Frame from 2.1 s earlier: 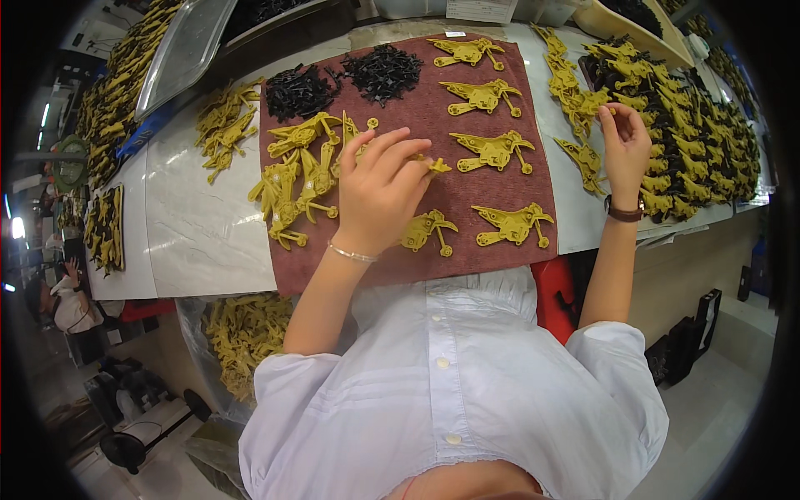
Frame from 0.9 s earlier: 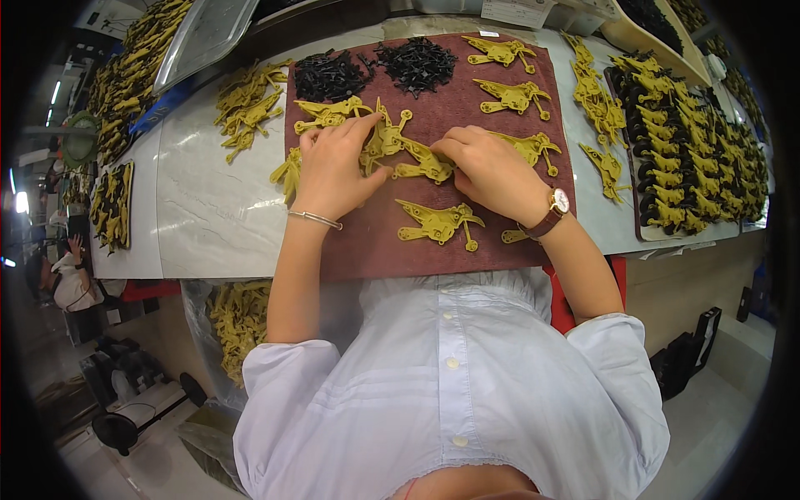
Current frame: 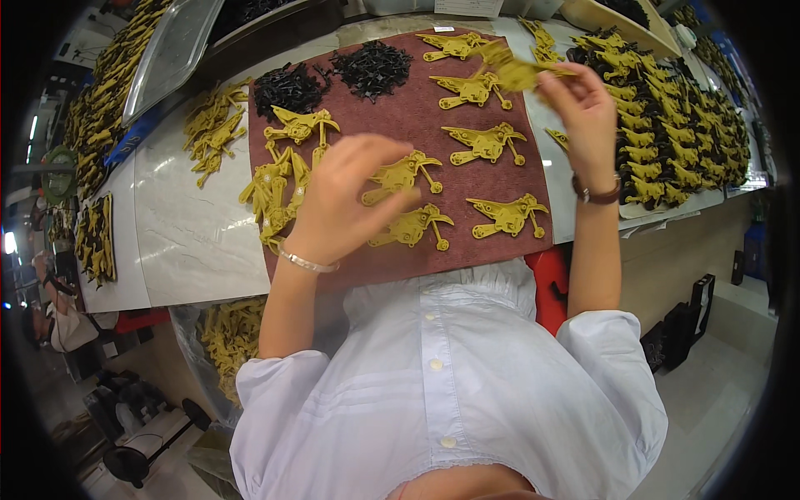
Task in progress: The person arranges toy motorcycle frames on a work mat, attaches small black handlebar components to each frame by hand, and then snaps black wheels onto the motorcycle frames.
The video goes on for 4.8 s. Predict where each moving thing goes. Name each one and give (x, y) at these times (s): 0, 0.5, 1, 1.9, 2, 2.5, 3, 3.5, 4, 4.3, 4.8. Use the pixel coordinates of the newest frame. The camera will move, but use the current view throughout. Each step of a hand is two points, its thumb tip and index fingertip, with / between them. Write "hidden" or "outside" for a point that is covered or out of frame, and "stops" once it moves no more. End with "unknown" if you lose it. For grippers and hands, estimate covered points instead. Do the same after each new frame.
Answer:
yellow motorcycle frame half: (515, 71) (554, 84) hidden hidden hidden hidden hidden hidden hidden hidden hidden
yellow motorcycle frame: (300, 124) (300, 124) (300, 124) (297, 129) (300, 128) (386, 168) (393, 201) (424, 226) (380, 115) (375, 129) (373, 127)
left hand: (401, 186)/(396, 138) (404, 252)/(422, 216) (405, 226)/(410, 179) (331, 133)/(314, 113) (328, 133)/(312, 114) (396, 208)/(414, 183) (408, 233)/(406, 217) (429, 265)/(425, 254) (393, 126)/(396, 120) (379, 139)/(389, 118) (432, 304)/(440, 287)
right hand: (542, 79)/(546, 67) (544, 101)/(561, 71) (513, 239)/(505, 208) (469, 213)/(467, 173) (464, 218)/(459, 179) (438, 186)/(415, 126) (438, 207)/(425, 161) (447, 251)/(449, 242) (570, 59)/(575, 56) (576, 78)/(588, 63) (573, 225)/(584, 209)

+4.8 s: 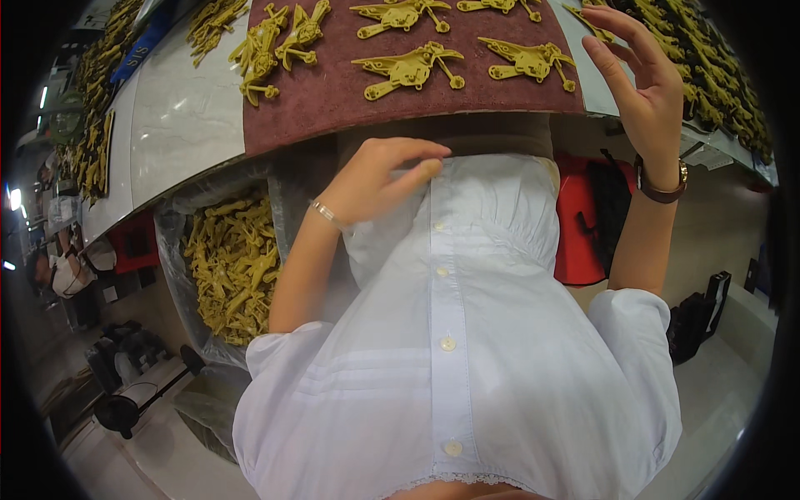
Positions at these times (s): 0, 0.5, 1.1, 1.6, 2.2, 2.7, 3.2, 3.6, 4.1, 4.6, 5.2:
left hand: (431, 170)/(442, 154) (400, 164)/(396, 151) (417, 154)/(421, 138) (415, 164)/(433, 138) (298, 96)/(338, 59) outside unknown
right hand: (593, 40)/(599, 21) (624, 108)/(626, 86) (649, 223)/(651, 216) (548, 185)/(556, 176) (557, 202)/(563, 189) (575, 227)/(582, 228) (537, 189)/(540, 187) (519, 182)/(523, 183) (509, 178)/(508, 176) (539, 193)/(539, 191) (559, 208)/(561, 206)

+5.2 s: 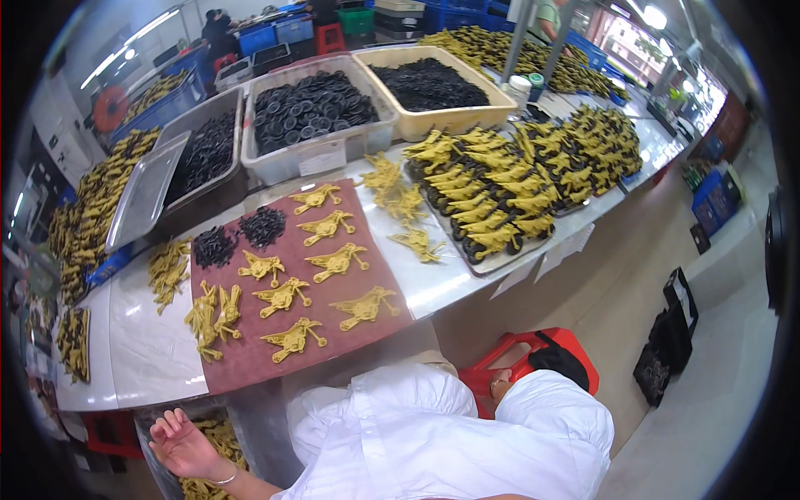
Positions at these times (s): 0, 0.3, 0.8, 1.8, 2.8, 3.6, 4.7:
black toy wheel: hidden hidden hidden hidden (285, 208) (340, 136) hidden
left hand: (152, 443)/(161, 433) (141, 441)/(152, 435) (137, 428)/(144, 416) (144, 380)/(149, 368) (162, 384)/(167, 371) (162, 376)/(165, 368) (195, 355)/(190, 348)
right hand: (479, 363)/(481, 360) (476, 351)/(477, 348) (441, 330)/(440, 327) (465, 349)/(479, 340) (276, 204)/(270, 205) (335, 128)/(338, 124) (247, 306)/(232, 295)

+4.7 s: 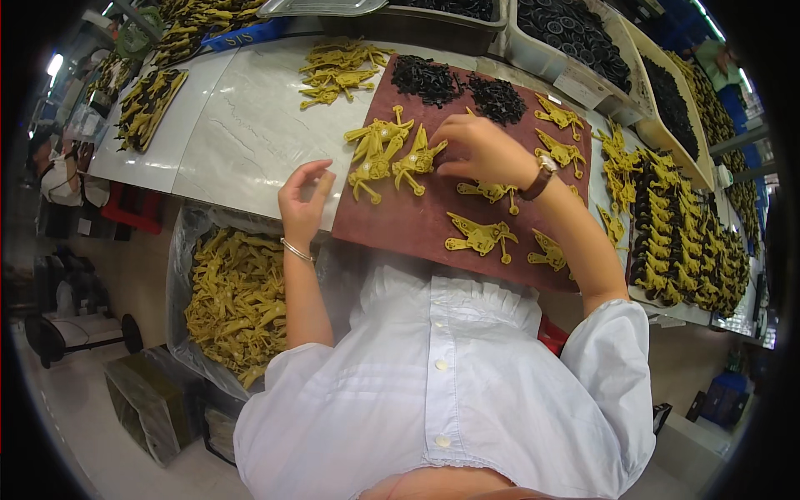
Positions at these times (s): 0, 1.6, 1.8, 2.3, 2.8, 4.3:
yellow motorcycle frame: (419, 159) (436, 219) (440, 211) (405, 206) (406, 219) (406, 219)
yellow motorcycle frame half: hidden hidden (527, 207) (621, 233) stops
yellow motorcycle frame: (372, 166) (372, 166) (372, 166) (372, 166) (377, 162) (454, 205)
left hand: (331, 178)/(328, 167) (430, 247)/(430, 241) (451, 242)/(450, 241) (422, 224)/(431, 215) (382, 196)/(390, 172) (467, 235)/(463, 234)
right hand: (445, 170)/(435, 147) (454, 256)/(463, 244) (538, 248)/(551, 234) (643, 242)/(646, 233) (603, 232)/(614, 223) (484, 246)/(486, 226)

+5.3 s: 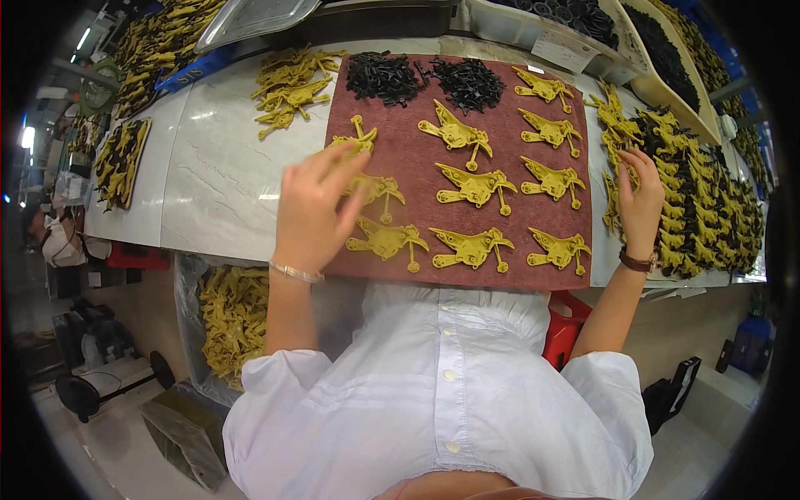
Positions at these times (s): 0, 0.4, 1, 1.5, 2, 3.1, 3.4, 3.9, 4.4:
yellow motorcycle frame: (386, 239) (386, 239) (386, 239) (386, 239) (386, 239) (386, 239) (386, 239) (382, 244) (371, 246)
yellow motorcycle frame: (354, 144) (353, 140) (474, 182) (487, 181) (350, 137) (368, 137) stops
yellow motorcycle frame half: hidden hidden hidden (541, 132) (609, 100) hidden hidden hidden hidden
left hand: (371, 195)/(372, 162) (370, 145)/(351, 98) (439, 204)/(459, 177) (475, 197)/(488, 159) (363, 141)/(369, 130) (352, 162)/(362, 132) (353, 212)/(364, 175) (373, 268)/(390, 232) (360, 226)/(365, 187)
right hand: (624, 167)/(624, 154) (537, 162)/(536, 145) (485, 211)/(483, 198) (554, 157)/(551, 156) (629, 91)/(632, 86) (472, 151)/(466, 131) (488, 137)/(475, 119) (479, 208)/(464, 179) (480, 267)/(464, 218)

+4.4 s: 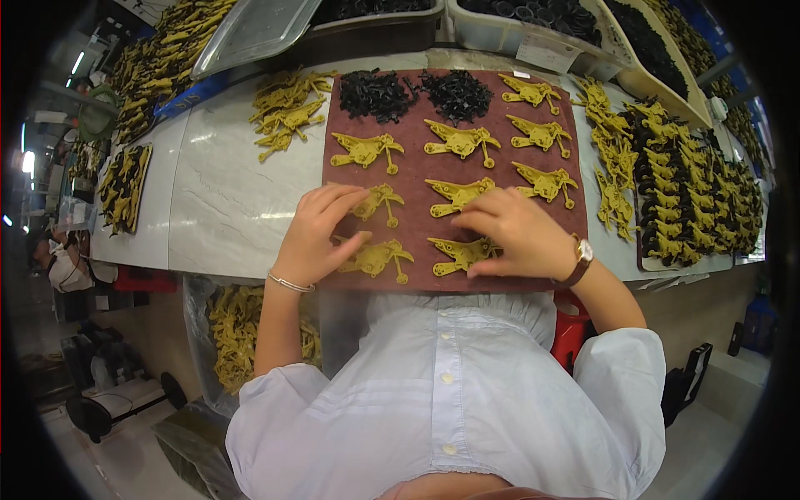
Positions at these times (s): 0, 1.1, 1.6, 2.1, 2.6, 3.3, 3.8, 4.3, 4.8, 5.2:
handful of black handlebar pieces: hidden (385, 94) (385, 92) (394, 84) (396, 78) (403, 60) (378, 85) (396, 91) (408, 117) hidden
small black handlebar piece: hidden hidden hidden hidden hidden hidden hidden (352, 89) (364, 109) (385, 123)
left hand: (363, 238)/(365, 201) (366, 166)/(371, 134) (355, 169)/(357, 141) (354, 166)/(358, 140) (353, 165)/(357, 139) (359, 164)/(357, 126) (356, 96)/(355, 77) (331, 81)/(349, 78) (358, 115)/(362, 105) (381, 129)/(384, 119)
right hand: (479, 270)/(461, 224) (481, 283)/(471, 246) (394, 112)/(372, 72) (394, 106)/(387, 75) (388, 86)/(390, 72) (388, 63)/(388, 54) (375, 71)/(370, 74) (395, 55)/(382, 72) (384, 144)/(386, 127) (397, 167)/(381, 155)

